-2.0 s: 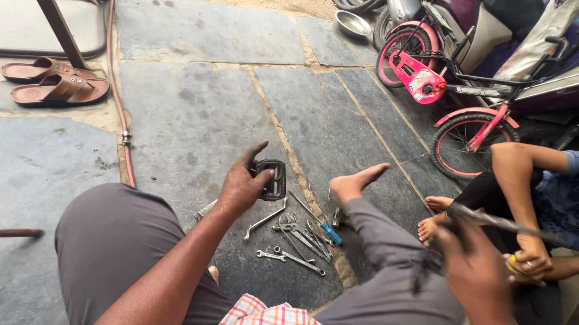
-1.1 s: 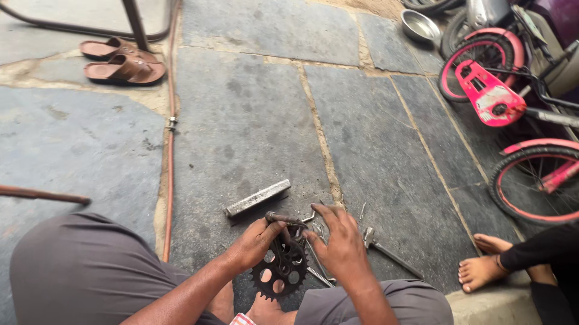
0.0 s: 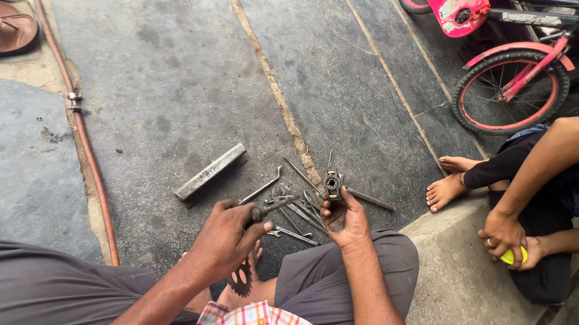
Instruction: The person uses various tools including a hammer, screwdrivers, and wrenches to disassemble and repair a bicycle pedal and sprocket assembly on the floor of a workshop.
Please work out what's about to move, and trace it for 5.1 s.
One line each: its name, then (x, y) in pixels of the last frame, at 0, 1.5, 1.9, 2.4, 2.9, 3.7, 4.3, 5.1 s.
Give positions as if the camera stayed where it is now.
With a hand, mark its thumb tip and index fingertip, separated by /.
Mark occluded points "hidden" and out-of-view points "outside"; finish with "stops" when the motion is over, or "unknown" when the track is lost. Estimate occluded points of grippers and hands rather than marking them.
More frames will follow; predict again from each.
black bicycle pedal: (332, 185) (288, 206) (286, 205) (275, 213) (281, 203) (282, 214) (271, 215) (245, 199)
crank arm with black sprocket: (242, 262) (235, 268) (239, 243) (243, 212) (250, 243) (244, 262) (233, 262) (230, 233)
left hand: (269, 224)/(254, 230) (273, 225)/(256, 233) (269, 227)/(258, 199) (252, 223)/(250, 199) (263, 231)/(260, 207) (260, 225)/(266, 207) (247, 218)/(258, 203) (234, 205)/(229, 196)
right hand: (344, 187)/(332, 189) (304, 200)/(297, 192) (298, 214)/(303, 193) (282, 226)/(287, 206) (287, 209)/(284, 187) (291, 219)/(291, 198) (279, 227)/(282, 204) (246, 211)/(256, 191)

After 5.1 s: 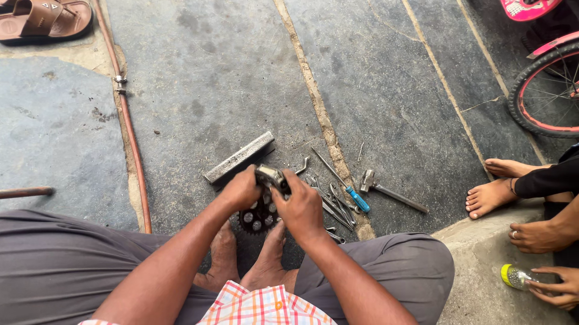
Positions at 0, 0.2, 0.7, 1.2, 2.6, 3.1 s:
black bicycle pedal: (272, 179) (259, 180) (236, 176) (232, 170) (237, 180) (239, 178)
crank arm with black sprocket: (258, 213) (254, 207) (242, 208) (235, 203) (238, 205) (240, 203)
rectangular steel block: (239, 158) (239, 158) (239, 158) (239, 158) (261, 173) (259, 161)
left hand: (262, 187)/(258, 178) (258, 190)/(258, 185) (235, 181)/(230, 173) (229, 181)/(229, 160) (227, 184)/(235, 171) (232, 184)/(233, 169)
right hand: (274, 190)/(283, 173) (261, 192)/(272, 169) (242, 194)/(245, 164) (231, 188)/(240, 163) (236, 196)/(247, 179) (237, 195)/(251, 188)

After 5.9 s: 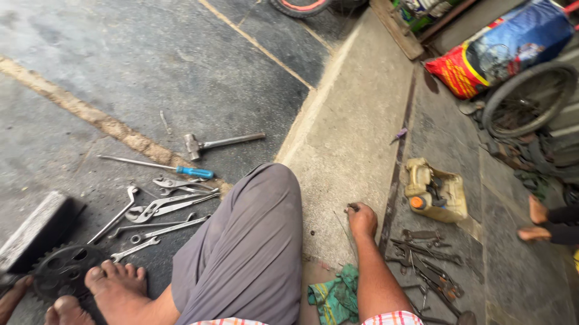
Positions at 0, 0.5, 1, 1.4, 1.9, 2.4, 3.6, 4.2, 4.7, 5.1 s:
black bicycle pedal: hidden (19, 284) (5, 295) outside outside (2, 295) outside outside outside outside
crank arm with black sprocket: hidden (69, 278) (41, 315) (41, 318) (43, 317) (46, 320) (40, 316) (42, 297) (55, 290) (58, 288)
small metal nut: (351, 207) (304, 145) hidden hidden hidden hidden hidden hidden hidden hidden
right hand: (349, 208)/(352, 206) (298, 155)/(301, 147) (9, 310)/(9, 300) (7, 309)/outside (9, 306)/(10, 294) (5, 296)/(28, 283) (8, 302)/outside (95, 227)/(108, 220) (178, 171)/(186, 164) (165, 187)/(168, 173)

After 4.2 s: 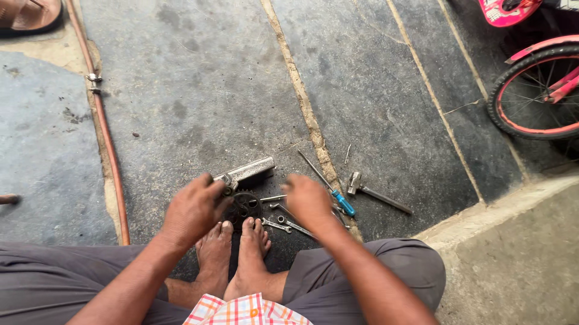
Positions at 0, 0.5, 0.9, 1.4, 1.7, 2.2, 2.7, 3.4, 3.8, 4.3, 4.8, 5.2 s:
black bicycle pedal: (227, 184) (226, 184) (221, 189) hidden hidden hidden hidden (207, 183) (223, 193) (212, 189) (222, 186) (222, 187)
crank arm with black sprocket: (243, 207) (246, 207) (244, 207) hidden hidden hidden hidden (237, 203) (247, 211) (228, 211) (238, 207) (234, 205)
left hand: (227, 201)/(217, 189) (218, 196)/(216, 191) (212, 201)/(223, 191) (266, 201)/(266, 196) (258, 203)/(256, 201) (254, 201)/(255, 205) (253, 202)/(255, 211) (240, 200)/(239, 210) (216, 199)/(219, 193) (215, 190)/(216, 178) (224, 199)/(213, 171) (217, 190)/(216, 171)
right hand: (285, 186)/(292, 187) (349, 185)/(355, 183) (333, 190)/(338, 181) (421, 244)/(427, 239) outside outside outside outside (428, 234)/(427, 219) (256, 209)/(247, 198) (274, 204)/(266, 193) (246, 200)/(236, 189)

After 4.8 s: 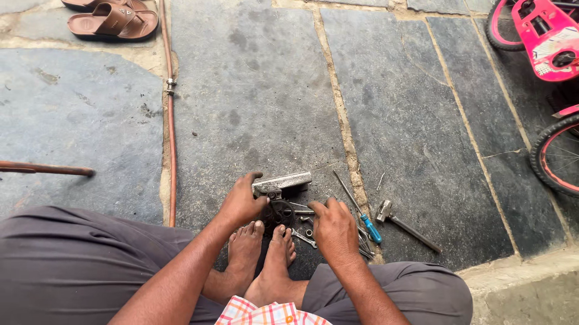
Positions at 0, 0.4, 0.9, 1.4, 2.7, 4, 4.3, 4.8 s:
blue-handled screwdriver: (360, 213) (360, 213) (360, 213) (360, 213) (360, 213) (370, 206) (359, 243) (346, 240)
left hand: (267, 203)/(260, 176) (262, 194)/(262, 176) (261, 179)/(260, 174) (265, 194)/(266, 183) (263, 203)/(265, 199) (265, 196)/(263, 193) (267, 197)/(269, 193) (266, 197)/(271, 197)
right hand: (316, 215)/(310, 203) (291, 207)/(284, 195) (291, 201)/(283, 190) (289, 202)/(284, 192) (326, 222)/(320, 217) (374, 222)/(387, 218) (367, 257)/(379, 250) (363, 260)/(370, 243)

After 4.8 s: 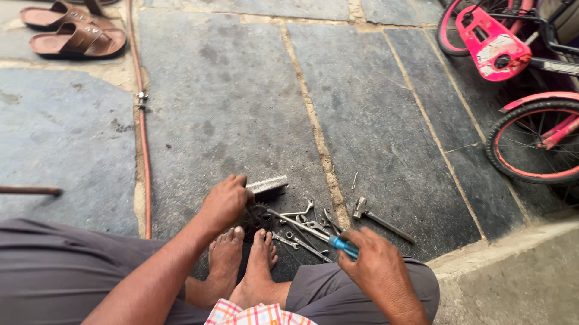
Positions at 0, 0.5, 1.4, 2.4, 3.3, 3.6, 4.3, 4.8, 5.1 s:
black bicycle pedal: (248, 192) (246, 192) (245, 194) (243, 197) (245, 195) (246, 193) (246, 190) (259, 194) (261, 191)
blue-handled screwdriver: (323, 237) (287, 213) (267, 209) (266, 209) (272, 205) (261, 205) (267, 191) hidden hidden
left hand: (244, 202)/(249, 201) (254, 211)/(244, 180) (249, 212)/(242, 180) (248, 223)/(237, 180) (246, 223)/(235, 181) (245, 223)/(235, 183) (243, 219)/(234, 179) (258, 220)/(253, 181) (257, 215)/(255, 186)
right hand: (339, 253)/(345, 237) (309, 236)/(306, 215) (293, 230)/(288, 211) (289, 234)/(293, 211) (291, 224)/(299, 206) (285, 219)/(289, 210) (287, 209)/(293, 194) (283, 219)/(285, 203) (286, 214)/(291, 205)

